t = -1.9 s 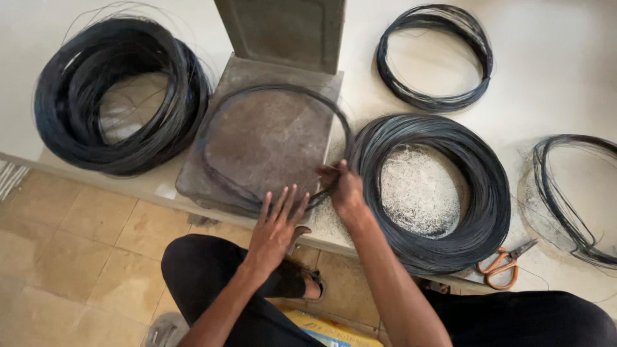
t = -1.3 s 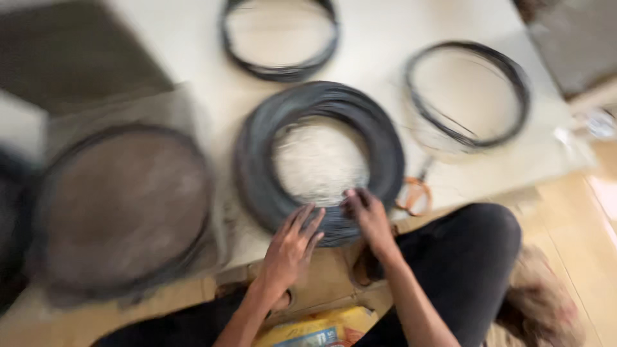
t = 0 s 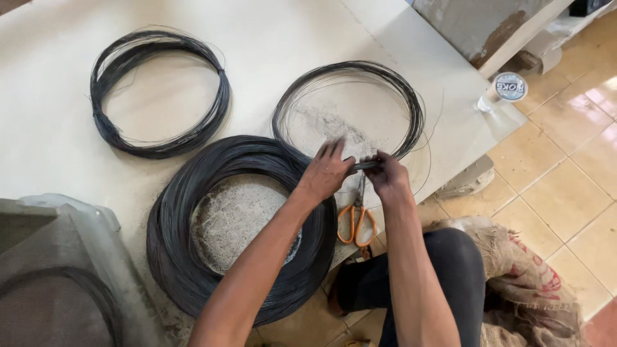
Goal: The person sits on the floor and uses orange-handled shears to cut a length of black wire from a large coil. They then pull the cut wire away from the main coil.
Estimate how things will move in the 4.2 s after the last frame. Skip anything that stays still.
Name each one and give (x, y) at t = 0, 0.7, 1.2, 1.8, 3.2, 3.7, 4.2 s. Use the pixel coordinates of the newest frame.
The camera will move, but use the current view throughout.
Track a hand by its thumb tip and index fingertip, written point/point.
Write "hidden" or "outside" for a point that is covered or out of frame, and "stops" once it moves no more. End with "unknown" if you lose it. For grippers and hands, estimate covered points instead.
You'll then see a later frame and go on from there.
loose thin black wire coil: (348, 116) (349, 115) (329, 86) (118, 256) outside stops
left hand: (354, 168)/(349, 161) (337, 194)/(342, 157) (307, 178)/(316, 173) outside outside/(227, 336) (274, 309)/(265, 282) (278, 304)/(268, 280)
right hand: (379, 149)/(376, 157) (396, 136)/(394, 140) (396, 122)/(386, 122) (201, 296)/(197, 297) (275, 335)/(285, 330) (304, 305)/(306, 294) (278, 294)/(273, 272)

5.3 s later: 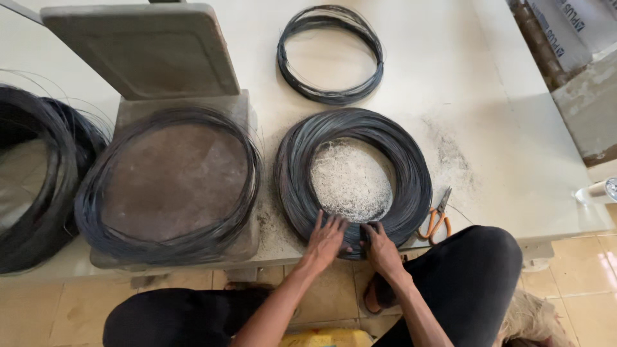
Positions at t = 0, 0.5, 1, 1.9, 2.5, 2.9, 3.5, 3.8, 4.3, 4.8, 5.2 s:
bunch of black wire strands: hidden hidden hidden hidden hidden hidden (359, 181) (368, 180) (372, 177) (360, 180) (359, 180)
left hand: (353, 252)/(347, 224) (352, 251)/(343, 221) (350, 249)/(343, 220) (330, 223)/(323, 212) (321, 211)/(315, 194) (318, 208)/(316, 196) (370, 246)/(364, 225) (372, 251)/(365, 228) (371, 255)/(369, 235) (371, 247)/(372, 239) (377, 249)/(371, 246)
right hand: (361, 244)/(361, 227) (358, 223)/(357, 214) (349, 233)/(353, 220) (352, 236)/(356, 223) (348, 233)/(353, 221) (352, 231)/(353, 222) (423, 198)/(428, 212) (430, 200)/(437, 211) (434, 203)/(440, 214) (407, 219)/(419, 233) (412, 223)/(416, 231)

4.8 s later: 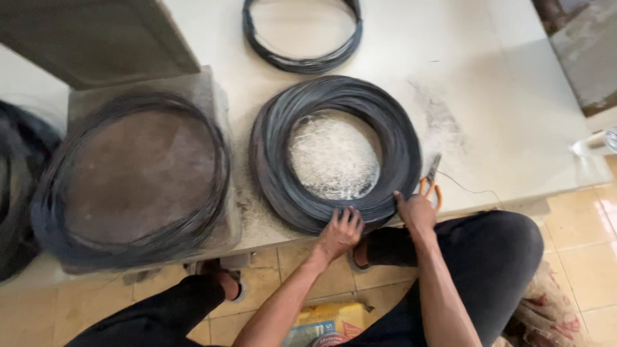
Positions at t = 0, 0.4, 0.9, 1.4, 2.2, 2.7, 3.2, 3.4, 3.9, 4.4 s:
left hand: (359, 225)/(360, 216) (364, 227)/(358, 224) (367, 228)/(360, 226) (362, 230)/(361, 226) (359, 236)/(362, 231) (361, 236)/(362, 231) (358, 234)/(361, 228) (359, 235)/(361, 228) (358, 237)/(366, 227) (358, 234)/(367, 228)
right hand: (396, 191)/(410, 205) (402, 195)/(406, 203) (420, 183)/(426, 180) (415, 173)/(426, 175) (412, 151)/(419, 144) (412, 151)/(419, 145) (412, 145)/(418, 139) (403, 145)/(416, 133) (405, 144)/(415, 131) (405, 140)/(416, 131)

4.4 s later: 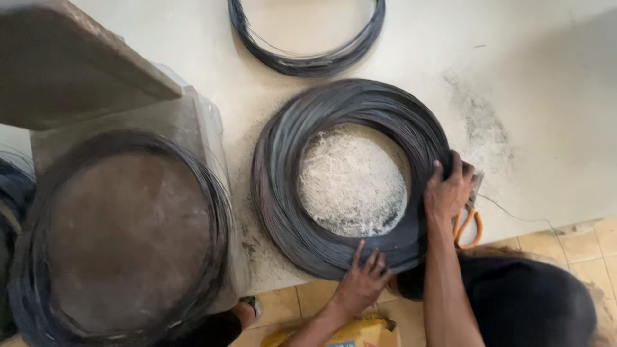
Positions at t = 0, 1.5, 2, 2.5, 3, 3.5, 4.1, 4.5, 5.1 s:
bunch of black wire strands: hidden hidden hidden hidden hidden (386, 183) (374, 177) (384, 172) (383, 170)
left hand: (382, 278)/(392, 270) (393, 278)/(382, 271) (402, 257)/(392, 242) (424, 143)/(462, 112) (443, 126)/(443, 123) (390, 108)/(445, 86) (333, 104)/(332, 95) (325, 94)/(331, 94) (352, 93)/(339, 121)
right hand: (439, 163)/(454, 151) (439, 213)/(453, 215) (453, 221)/(456, 219) (464, 222)/(467, 221) (458, 226)/(469, 209) (481, 192)/(473, 182) (464, 191)/(466, 191) (467, 188)/(468, 185) (447, 190)/(481, 171)

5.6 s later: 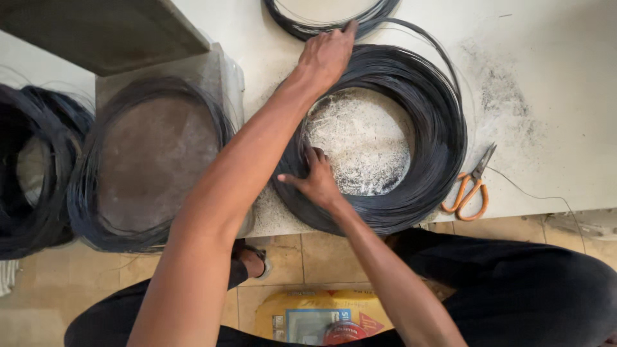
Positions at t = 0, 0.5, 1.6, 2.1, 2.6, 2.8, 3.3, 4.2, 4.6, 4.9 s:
bunch of black wire strands: (381, 116) (377, 125) (379, 127) (381, 119) (379, 119) (375, 121) (378, 124) (371, 125) (371, 123) (366, 121)
left hand: (335, 46)/(350, 25) (316, 69)/(307, 73) (309, 147)/(306, 152) (318, 147)/(309, 149) (316, 147)/(309, 153) (293, 155)/(293, 155) (298, 146)/(303, 138) (302, 148)/(305, 137) (301, 152)/(304, 143) (301, 153)/(303, 145)
right hand: (280, 178)/(304, 141) (304, 155)/(305, 153) (352, 206)/(350, 189) (304, 182)/(315, 158) (312, 160)/(312, 161) (313, 154)/(312, 152) (316, 157)/(314, 156) (306, 143)/(310, 141) (311, 146)/(313, 143) (301, 146)/(306, 137)

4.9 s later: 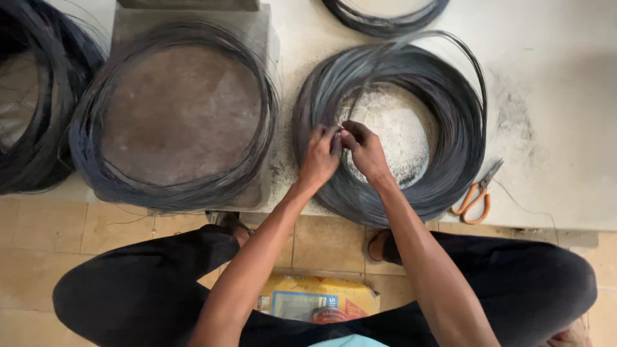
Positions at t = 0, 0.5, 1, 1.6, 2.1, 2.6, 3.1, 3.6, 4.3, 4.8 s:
bunch of black wire strands: (413, 118) (414, 123) (416, 122) (418, 119) (431, 115) (436, 111) (448, 103) (442, 105) (435, 118) (434, 127)
left hand: (339, 137)/(342, 129) (353, 143)/(347, 137) (344, 141)/(339, 127) (349, 142)/(343, 133) (355, 128)/(344, 120) (478, 116)/(479, 111) (546, 68)/(531, 90) (525, 57)/(521, 76) (455, 205)/(453, 204) (455, 212)/(450, 209)
right hand: (342, 130)/(344, 122) (358, 185)/(355, 178) (466, 171)/(492, 160) (486, 119)/(490, 119) (507, 116)/(509, 111) (513, 116)/(514, 107) (512, 118)/(517, 113) (478, 161)/(465, 171) (488, 162)/(471, 175) (486, 157)/(495, 167)

